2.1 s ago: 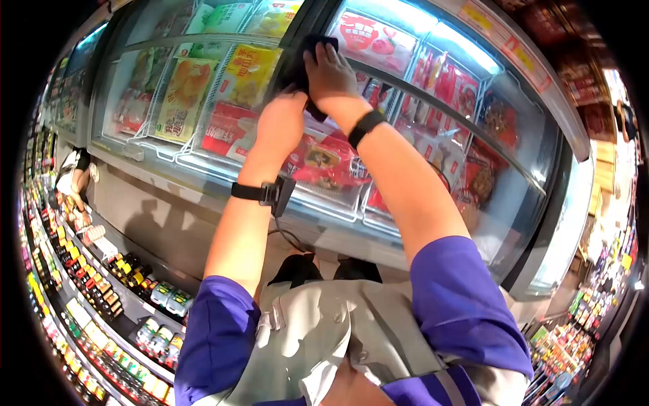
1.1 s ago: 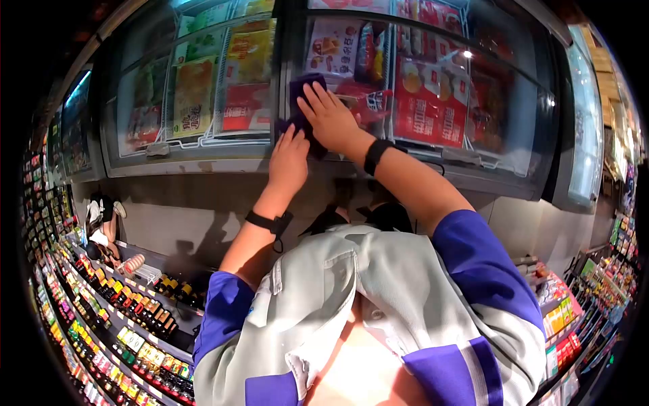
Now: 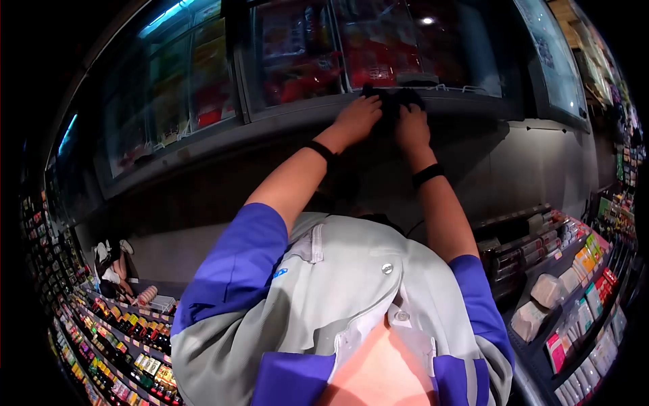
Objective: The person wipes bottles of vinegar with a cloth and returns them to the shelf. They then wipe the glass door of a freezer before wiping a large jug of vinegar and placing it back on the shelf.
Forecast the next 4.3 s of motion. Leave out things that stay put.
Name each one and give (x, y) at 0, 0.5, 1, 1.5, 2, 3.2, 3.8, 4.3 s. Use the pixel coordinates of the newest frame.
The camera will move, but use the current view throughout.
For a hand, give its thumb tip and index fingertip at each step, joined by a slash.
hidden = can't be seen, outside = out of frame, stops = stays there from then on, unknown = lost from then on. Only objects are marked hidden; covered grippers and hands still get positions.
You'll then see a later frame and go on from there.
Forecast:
purple cloth: (391, 104) (271, 105) (243, 113) (342, 98) (455, 115) (441, 156) (395, 345) (319, 405)
left hand: (371, 114)/(376, 110) (251, 115)/(254, 111) (243, 146)/(247, 139) (326, 129)/(333, 125) (433, 124)/(437, 122) (469, 133)/(466, 153) (384, 351)/(388, 357) (348, 405)/(337, 400)
right hand: (395, 113)/(402, 106) (286, 90)/(292, 84) (256, 119)/(250, 108) (356, 111)/(355, 97) (465, 124)/(472, 117) (449, 165)/(448, 164) (401, 332)/(409, 333) outside

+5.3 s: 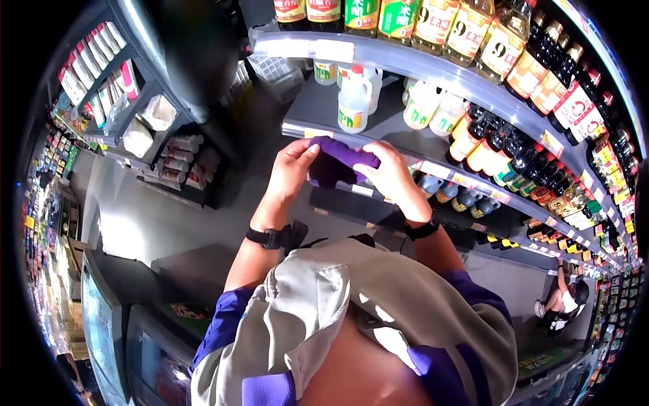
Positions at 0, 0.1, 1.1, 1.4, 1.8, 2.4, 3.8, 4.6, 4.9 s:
purple cloth: (338, 161) (330, 155) (388, 130) (388, 107) (364, 94) (374, 130) (348, 123) (356, 106) (366, 112)
white vinegar jug with red cap and attached small bottle: (354, 101) (354, 101) (354, 101) (355, 97) (351, 86) (361, 99) (327, 112) (353, 121) (346, 111)
left hand: (317, 145)/(324, 142) (309, 139)/(315, 134) (347, 114)/(337, 113) (361, 118)/(340, 96) (370, 108)/(364, 93) (363, 120)/(354, 91) (333, 141)/(331, 112) (350, 155)/(363, 120) (354, 142)/(356, 112)
right hand: (358, 166)/(363, 145) (347, 149)/(353, 137) (405, 108)/(398, 106) (399, 90)/(394, 87) (360, 93)/(364, 79) (385, 116)/(385, 107) (355, 102)/(345, 96) (362, 91)/(358, 86) (366, 114)/(373, 95)

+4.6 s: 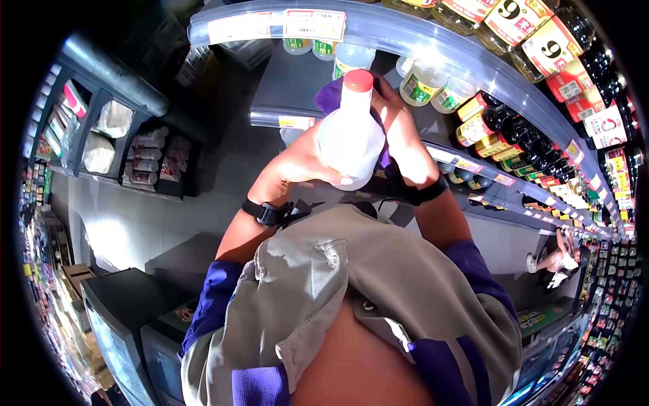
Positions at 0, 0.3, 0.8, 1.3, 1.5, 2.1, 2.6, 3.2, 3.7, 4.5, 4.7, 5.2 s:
purple cloth: (350, 105) (368, 119) (351, 137) (344, 112) (350, 135) (353, 120) (353, 128) (326, 132) (336, 93) (337, 139) (327, 125) (328, 141)
white vinegar jug with red cap and attached small bottle: (351, 137) (336, 119) (319, 117) (299, 114) (296, 118) (320, 118) (321, 126) (308, 120) (314, 118) (301, 104) (303, 92) (298, 99)
left hand: (348, 183)/(360, 121) (352, 161)/(349, 106) (342, 147)/(332, 111) (318, 138)/(318, 102) (314, 136)/(308, 106) (337, 159)/(304, 117) (333, 164)/(315, 114) (330, 151)/(299, 111) (337, 149)/(317, 109) (302, 129)/(325, 106) (296, 112)/(329, 101) (292, 114)/(328, 109)
right hand: (359, 84)/(350, 72) (369, 126)/(376, 90) (336, 138)/(338, 116) (333, 98)/(322, 96) (348, 120)/(335, 113) (340, 102)/(344, 90) (342, 118)/(348, 93) (332, 146)/(327, 123) (329, 110)/(330, 76) (328, 163)/(327, 126) (323, 157)/(312, 117) (330, 176)/(313, 161)

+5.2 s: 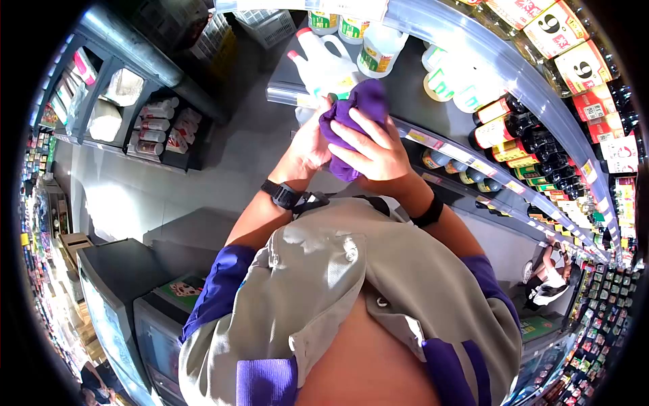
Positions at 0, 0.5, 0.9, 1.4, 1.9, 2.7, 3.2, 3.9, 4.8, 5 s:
purple cloth: (353, 124) (388, 118) (403, 135) (435, 128) (446, 126) (393, 106) (377, 84) (379, 98) (292, 83) (331, 95)
white vinegar jug with red cap and attached small bottle: (327, 77) (347, 93) (382, 101) (430, 93) (447, 93) (441, 91) stops
white vinegar jug with red cap and attached small bottle: (380, 51) (380, 51) (380, 51) (380, 51) (380, 51) (380, 51) (377, 47) (370, 61) (279, 76) (290, 85)
left hand: (318, 92)/(355, 92) (325, 84)/(361, 86) (380, 123)/(381, 98) (418, 120)/(421, 85) (429, 111)/(437, 80) (373, 79)/(362, 57) (367, 64)/(368, 45) (370, 85)/(369, 49) (307, 112)/(302, 62) (311, 115)/(304, 75)
right hand: (351, 161)/(336, 144) (377, 126)/(386, 103) (395, 126)/(408, 100) (423, 123)/(440, 90) (439, 118)/(460, 91) (384, 103)/(406, 76) (372, 69)/(393, 52) (373, 86)/(380, 60) (294, 120)/(287, 89) (331, 105)/(337, 85)

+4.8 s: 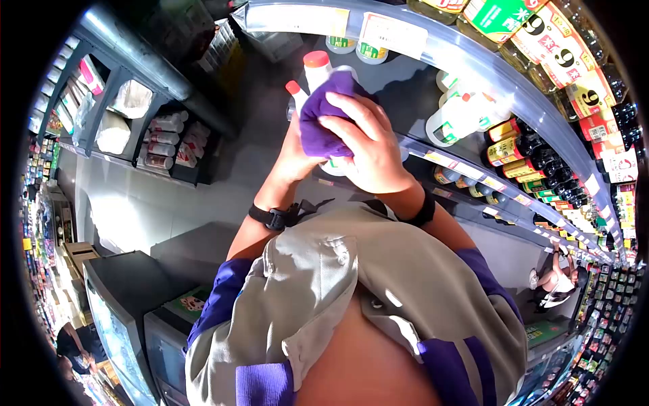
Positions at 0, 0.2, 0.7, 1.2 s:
purple cloth: (331, 114) (365, 125) (408, 105) (424, 123)
white vinegar jug with red cap and attached small bottle: (324, 110) (331, 117) (364, 134) (365, 150)
left hand: (347, 144)/(335, 89) (347, 145)/(335, 102) (366, 167)/(360, 111) (358, 178)/(350, 116)
right hand: (330, 149)/(327, 120) (364, 135)/(371, 116) (395, 102)/(411, 80) (431, 104)/(415, 84)

